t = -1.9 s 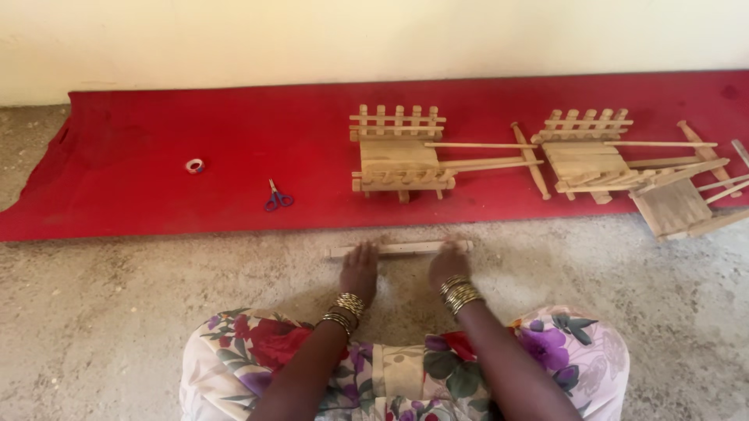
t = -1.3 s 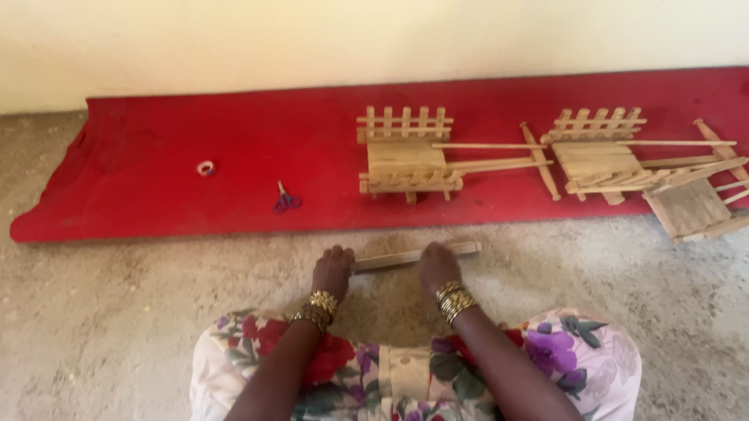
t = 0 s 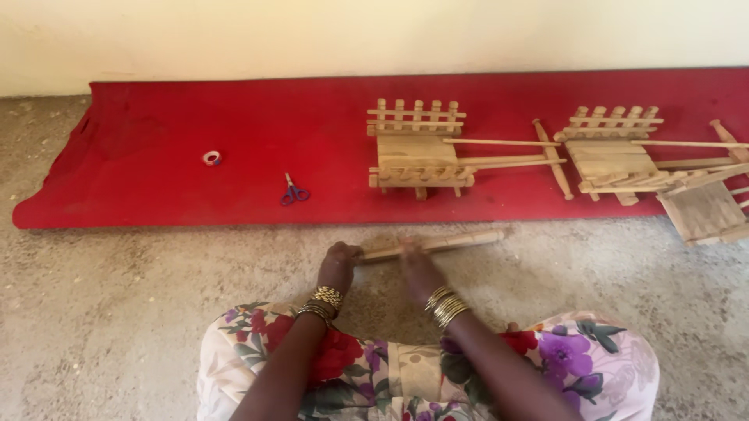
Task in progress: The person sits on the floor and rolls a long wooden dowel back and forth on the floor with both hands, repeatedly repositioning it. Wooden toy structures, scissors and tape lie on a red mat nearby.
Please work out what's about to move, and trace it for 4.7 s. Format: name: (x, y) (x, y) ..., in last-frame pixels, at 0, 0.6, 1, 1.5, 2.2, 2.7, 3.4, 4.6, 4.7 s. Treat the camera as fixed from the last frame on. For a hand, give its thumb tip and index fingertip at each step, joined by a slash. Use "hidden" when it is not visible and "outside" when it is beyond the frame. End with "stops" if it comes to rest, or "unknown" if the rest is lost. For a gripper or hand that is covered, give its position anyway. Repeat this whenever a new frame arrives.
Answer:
long wooden dowel: (428, 246) (437, 247) (434, 246) (429, 246) (424, 250) (427, 258) (421, 252) (412, 252) (410, 253)
small reddish sandpaper piece: (408, 243) (440, 241) (386, 249) (480, 233) hidden hidden hidden hidden hidden
left hand: (355, 258)/(360, 254) (362, 254)/(366, 236) (368, 256)/(373, 244) (366, 257)/(369, 252) (409, 255)/(413, 247) (403, 264)/(407, 258) (395, 256)/(394, 251) (419, 260)/(430, 252) (425, 261)/(433, 253)
right hand: (409, 266)/(401, 241) (435, 253)/(437, 241) (411, 279)/(383, 246) (488, 259)/(477, 234) (447, 263)/(446, 250) (434, 273)/(444, 268) (459, 266)/(469, 244) (446, 261)/(454, 243) (449, 250)/(463, 232)

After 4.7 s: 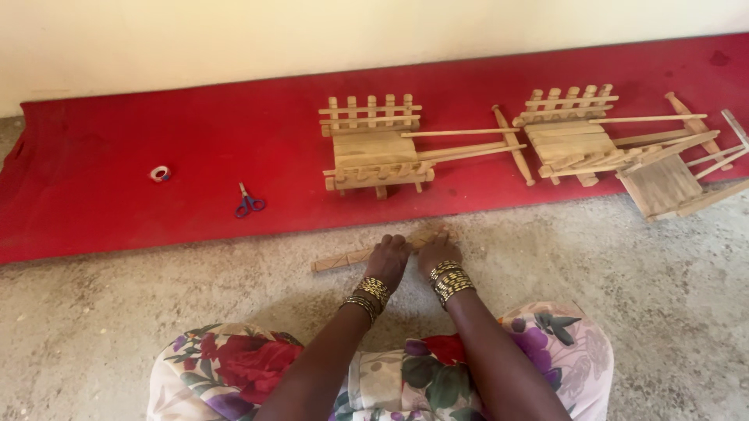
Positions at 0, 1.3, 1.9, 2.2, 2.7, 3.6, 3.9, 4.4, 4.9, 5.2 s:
long wooden dowel: (385, 251) (395, 247) (399, 255) (402, 252) (400, 253) (406, 253) (409, 258) (398, 249) stops
small reddish sandpaper piece: hidden (330, 259) (353, 258) (364, 257) (463, 236) hidden hidden (412, 244) (407, 242) (404, 245)
left hand: (401, 258)/(408, 249) (320, 266)/(323, 259) (344, 267)/(336, 264) (350, 262)/(354, 255) (352, 261)/(352, 257) (353, 264)/(353, 260) (365, 275)/(355, 269) (353, 265)/(349, 255) (349, 268)/(339, 255) (350, 267)/(342, 255)
right hand: (425, 245)/(437, 225) (342, 286)/(324, 263) (418, 254)/(423, 253) (375, 284)/(364, 255) (446, 251)/(460, 229) (398, 279)/(398, 254) (405, 265)/(414, 252) (407, 270)/(410, 247) (412, 253)/(411, 245) (426, 233)/(425, 235)

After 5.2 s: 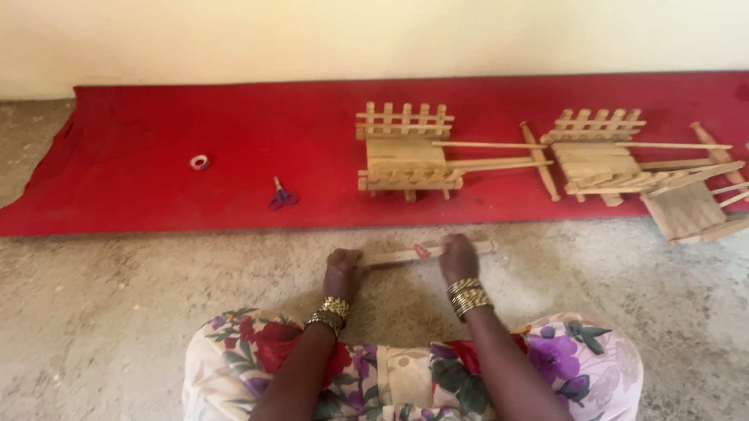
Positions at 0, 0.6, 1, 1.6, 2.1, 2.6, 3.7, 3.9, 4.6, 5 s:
small reddish sandpaper piece: (421, 250) hidden hidden hidden hidden hidden hidden hidden (374, 256) (382, 252)
left hand: (366, 268)/(360, 256) (383, 262)/(383, 250) (375, 271)/(381, 258) (370, 262)/(372, 254) (367, 266)/(371, 256) (370, 264)/(372, 255) (364, 263)/(361, 253) (364, 264)/(360, 252) (364, 263)/(363, 252) (370, 258)/(372, 248)
right hand: (444, 241)/(443, 242) (430, 260)/(429, 254) (413, 268)/(413, 253) (410, 267)/(412, 258) (409, 260)/(412, 257) (423, 253)/(425, 254) (473, 246)/(477, 243) (475, 243)/(484, 234) (387, 283)/(372, 260) (460, 239)/(465, 239)

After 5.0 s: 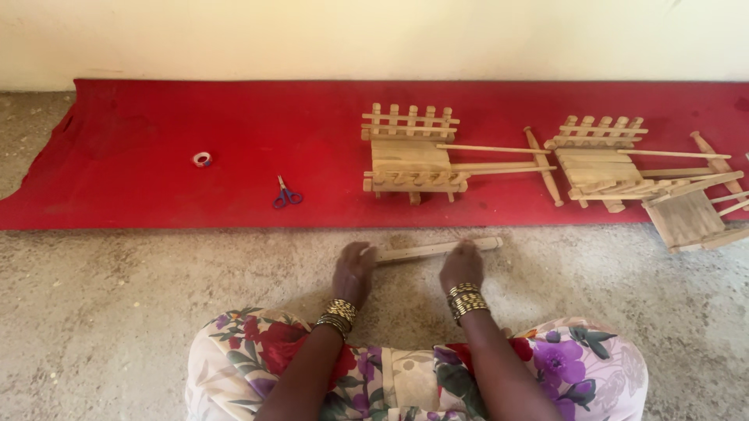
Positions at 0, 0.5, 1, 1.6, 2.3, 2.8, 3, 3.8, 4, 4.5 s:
small reddish sandpaper piece: (382, 253) (392, 250) (441, 244) (421, 246) (396, 249) (448, 245) (447, 246) (377, 254) (415, 246) (488, 236)
left hand: (371, 259)/(373, 249) (376, 273)/(385, 253) (378, 272)/(385, 254) (371, 273)/(378, 253) (370, 272)/(380, 253) (370, 265)/(370, 250) (364, 265)/(367, 251) (361, 266)/(363, 251) (364, 266)/(365, 252) (367, 267)/(366, 252)
right hand: (460, 242)/(465, 242) (402, 282)/(392, 254) (432, 249)/(436, 246) (438, 257)/(448, 244) (403, 282)/(394, 249) (440, 249)/(447, 244) (434, 257)/(446, 241) (392, 281)/(379, 257) (410, 270)/(412, 245) (472, 251)/(485, 234)

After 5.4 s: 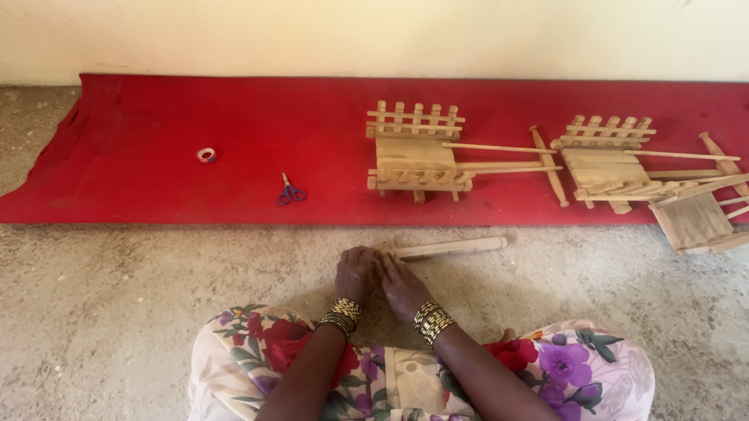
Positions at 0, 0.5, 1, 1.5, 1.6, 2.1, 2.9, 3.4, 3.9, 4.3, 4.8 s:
small reddish sandpaper piece: (383, 254) (445, 240) (427, 245) (463, 237) (479, 233) (468, 235) (406, 252) hidden hidden hidden hidden
left hand: (370, 266)/(372, 252) (373, 264)/(372, 248) (372, 260)/(373, 252) (372, 264)/(374, 254) (374, 264)/(375, 253) (373, 267)/(375, 256) (373, 263)/(373, 255) (375, 263)/(371, 249) (390, 273)/(410, 251) (411, 282)/(419, 253) (398, 284)/(415, 257)
right hand: (392, 283)/(380, 259) (441, 254)/(443, 237) (425, 268)/(425, 239) (452, 258)/(463, 235) (466, 250)/(476, 226) (455, 251)/(464, 234) (407, 281)/(402, 251) (450, 265)/(461, 244) (417, 278)/(414, 251) (456, 253)/(473, 237) (458, 254)/(472, 238)

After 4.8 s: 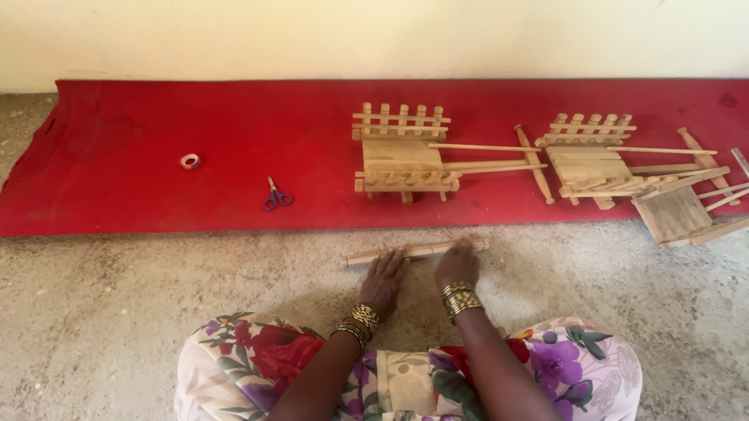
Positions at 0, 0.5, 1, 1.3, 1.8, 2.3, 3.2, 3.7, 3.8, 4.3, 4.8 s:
small reddish sandpaper piece: hidden hidden (390, 246) (378, 253) (377, 248) (461, 237) (444, 240) (436, 243) (434, 243) (426, 245) (406, 252)
left hand: (390, 284)/(405, 257) (382, 282)/(399, 254) (379, 277)/(383, 246) (369, 269)/(361, 244) (360, 270)/(358, 250) (364, 281)/(374, 256) (365, 283)/(377, 254) (364, 280)/(369, 251) (364, 277)/(369, 251) (365, 268)/(372, 262) (377, 269)/(373, 260)
right hand: (448, 253)/(462, 236) (446, 249)/(461, 240) (396, 282)/(390, 250) (386, 281)/(376, 255) (379, 279)/(373, 256) (452, 239)/(464, 236) (424, 255)/(441, 238) (450, 241)/(464, 235) (434, 251)/(446, 244) (418, 272)/(425, 243) (407, 281)/(404, 248)

